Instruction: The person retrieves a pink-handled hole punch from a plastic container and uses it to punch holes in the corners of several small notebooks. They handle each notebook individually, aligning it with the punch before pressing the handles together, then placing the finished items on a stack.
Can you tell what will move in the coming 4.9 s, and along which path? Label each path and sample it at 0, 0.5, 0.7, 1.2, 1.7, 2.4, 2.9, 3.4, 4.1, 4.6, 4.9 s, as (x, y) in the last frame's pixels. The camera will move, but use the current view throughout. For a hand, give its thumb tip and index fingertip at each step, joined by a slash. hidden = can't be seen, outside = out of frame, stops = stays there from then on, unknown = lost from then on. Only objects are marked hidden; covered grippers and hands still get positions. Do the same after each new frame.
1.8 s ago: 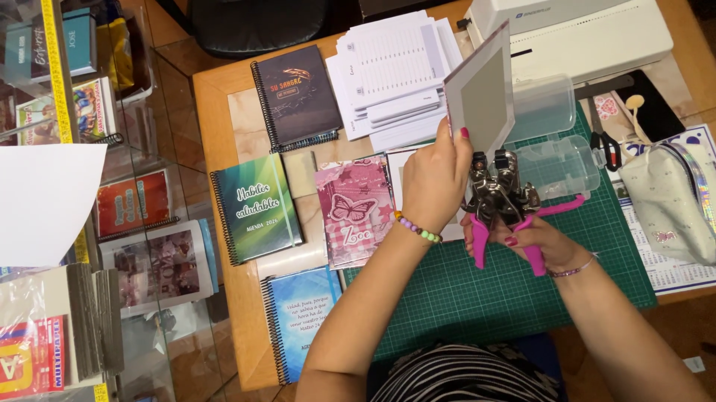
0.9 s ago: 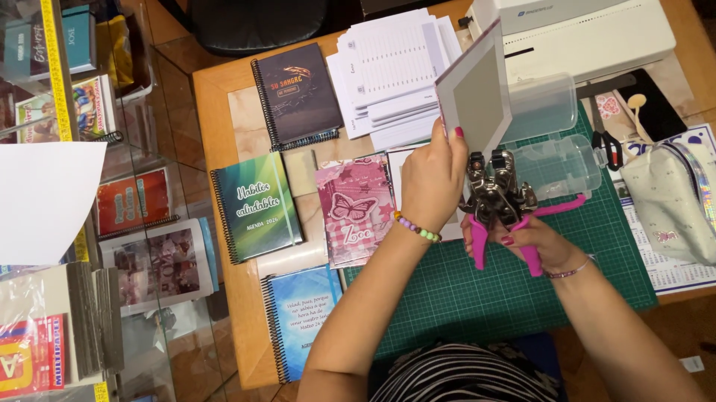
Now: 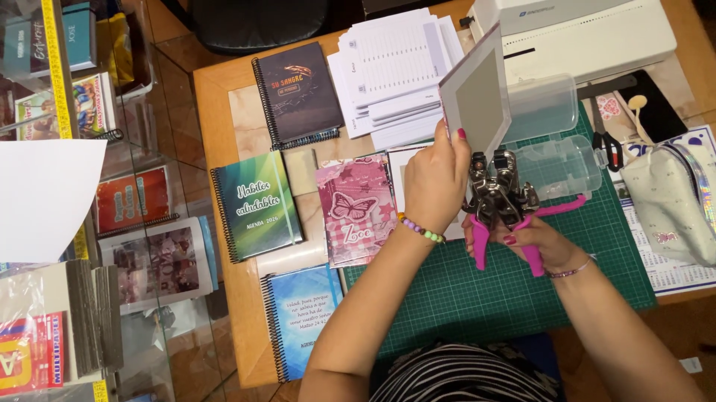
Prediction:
pink-handled hole punch: (498, 207) (498, 208) (499, 208) (499, 205) (498, 207) (494, 211) (484, 223) (456, 283) (452, 278) stops
white and grey cover board with pink edge: (479, 97) (477, 99) (476, 98) (475, 94) (474, 94) (472, 98) (481, 113) (452, 144) (397, 177) (442, 199) (467, 193)
left hand: (461, 136)/(448, 126) (461, 138)/(449, 127) (461, 139)/(448, 126) (461, 137)/(448, 124) (460, 139)/(447, 125) (454, 141)/(443, 130) (454, 154)/(447, 146) (402, 165)/(412, 167) (353, 203)/(357, 216) (404, 218)/(409, 218) (390, 228)/(387, 215)
right hand: (499, 244)/(468, 210) (500, 243)/(470, 202) (500, 244)/(469, 205) (502, 238)/(472, 199) (498, 239)/(467, 210) (489, 243)/(471, 216) (473, 249)/(465, 228) (468, 299)/(457, 261) (456, 265)/(456, 235) (478, 201)/(482, 184) (486, 194)/(496, 178)

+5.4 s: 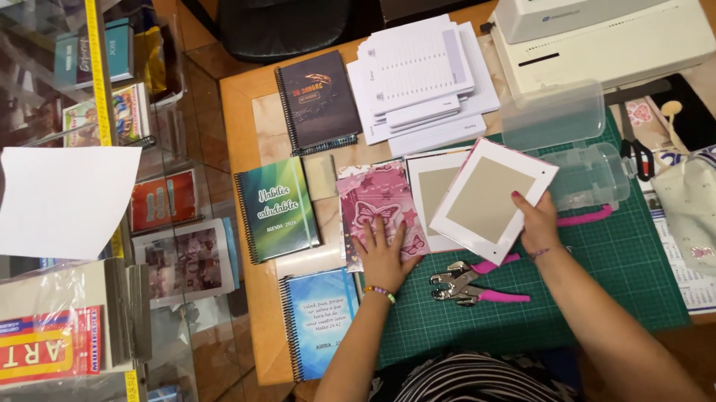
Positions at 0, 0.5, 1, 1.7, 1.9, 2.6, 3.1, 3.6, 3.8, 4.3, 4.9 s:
pink butterfly Love cover: (380, 214) (379, 218) (438, 218) (493, 213) (482, 219) (497, 209) (586, 169) (606, 150) (612, 141) (604, 76) (617, 40)
left hand: (420, 258)/(403, 224) (419, 255)/(417, 225) (443, 260)/(458, 244) (468, 250)/(463, 220) (441, 237)/(430, 223) (465, 222)/(440, 198) (533, 181)/(510, 159) (558, 164)/(540, 147) (560, 155)/(541, 136) (557, 89)/(535, 76) (586, 52)/(560, 36)
right hand: (507, 194)/(523, 185) (522, 185)/(530, 178) (522, 186)/(515, 182) (506, 203)/(525, 192) (500, 215)/(515, 202) (540, 208)/(547, 184) (629, 179)/(640, 159) (651, 162)/(661, 144) (654, 152)/(670, 135) (656, 84)/(670, 63) (666, 48)/(676, 29)

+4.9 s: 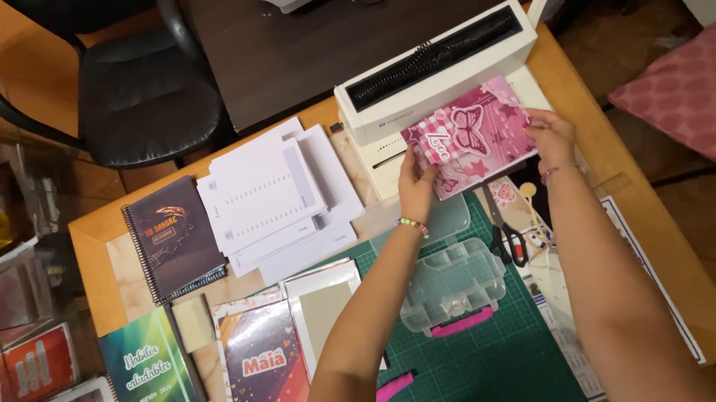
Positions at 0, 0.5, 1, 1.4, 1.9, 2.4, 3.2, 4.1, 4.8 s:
pink-handled hole punch: (394, 387) (394, 387) (394, 387) (394, 387) (394, 387) (394, 387) (396, 392) (418, 322) (408, 348)
pink butterfly Love cover: (470, 135) (473, 138) (477, 143) (473, 149) stops
white and grey cover board with red edge: (324, 317) (324, 317) (324, 317) (324, 317) (336, 327) (341, 324) (302, 352) (306, 375) (271, 347)
left hand: (434, 166)/(410, 145) (457, 169)/(419, 144) (417, 249)/(393, 218) (320, 367)/(310, 337) outside/(295, 377) outside/(307, 373) (268, 400)/(272, 386) outside/(262, 395) outside/(304, 396)
right hand: (522, 130)/(527, 110) (524, 129)/(529, 112) (509, 158)/(504, 140) (413, 258)/(409, 246) (374, 351)/(374, 332) (369, 338)/(376, 322) outside/(373, 401) (413, 394)/(400, 376) outside

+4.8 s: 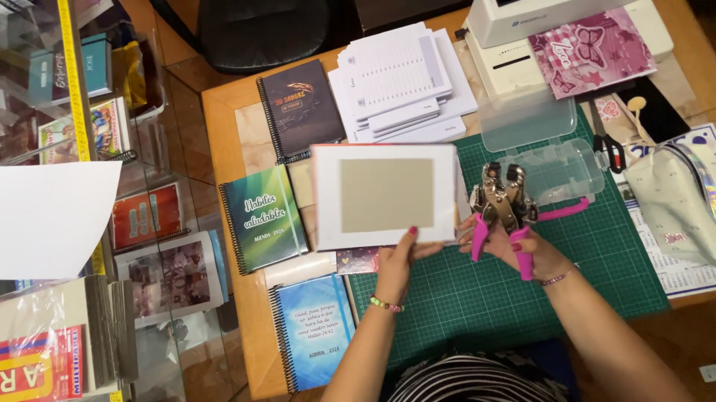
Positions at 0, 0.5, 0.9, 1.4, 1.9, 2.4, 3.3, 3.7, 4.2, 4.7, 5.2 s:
pink-handled hole punch: (503, 217) (492, 231) (496, 231) (507, 225) (506, 220) (500, 217) (497, 214) (497, 214) (491, 213) (499, 225) (480, 244)
white and grey cover board with red edge: (386, 194) (368, 171) (389, 186) (432, 201) (429, 194) (426, 188) (422, 180) (419, 178) (410, 170) (425, 186) (428, 131)
left hand: (414, 234)/(418, 228) (420, 208)/(423, 195) (437, 218)/(460, 228) (461, 255)/(464, 224) (472, 253)/(471, 224) (463, 226)/(463, 208) (457, 216)/(463, 221) (454, 218)/(461, 222) (418, 224)/(423, 228) (386, 204)/(395, 206) (392, 169)/(396, 166)
right hand: (511, 247)/(472, 218) (491, 265)/(472, 227) (492, 268)/(478, 248) (503, 265)/(483, 225) (510, 256)/(485, 216) (503, 250)/(480, 219) (499, 244)/(479, 218) (499, 244)/(479, 213) (488, 235)/(472, 227) (489, 239)/(493, 244) (476, 267)/(462, 254)

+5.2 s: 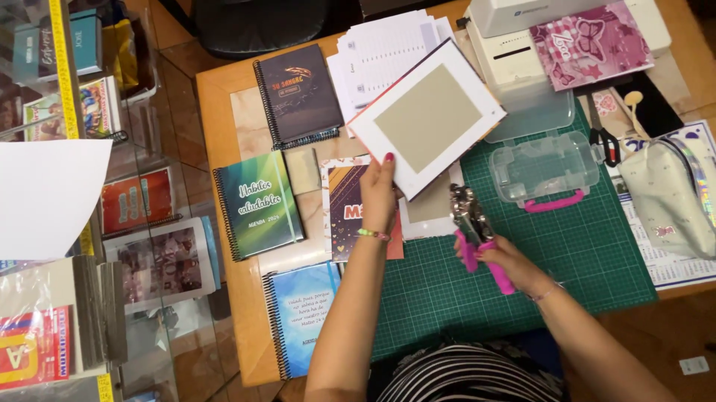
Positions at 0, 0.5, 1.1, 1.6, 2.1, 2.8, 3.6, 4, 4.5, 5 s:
pink-handled hole punch: (475, 233) (473, 217) (477, 212) stops
white and grey cover board with red edge: (427, 118) (461, 109) (460, 111) (455, 115) (455, 117) (448, 119) stops
left hand: (391, 155)/(395, 152) (426, 154)/(432, 152) (436, 152)/(443, 155) (432, 150)/(436, 148) (432, 150)/(436, 149) (433, 148)/(436, 143) (437, 150)/(431, 137) (436, 152)/(432, 138) (436, 157)/(431, 141) (435, 162)/(432, 149)
right hand: (473, 254)/(459, 242) (477, 240)/(448, 220) (489, 235)/(458, 212) (487, 233)/(456, 215) (488, 234)/(457, 213) (495, 229)/(456, 216) (497, 230)/(456, 219) stops

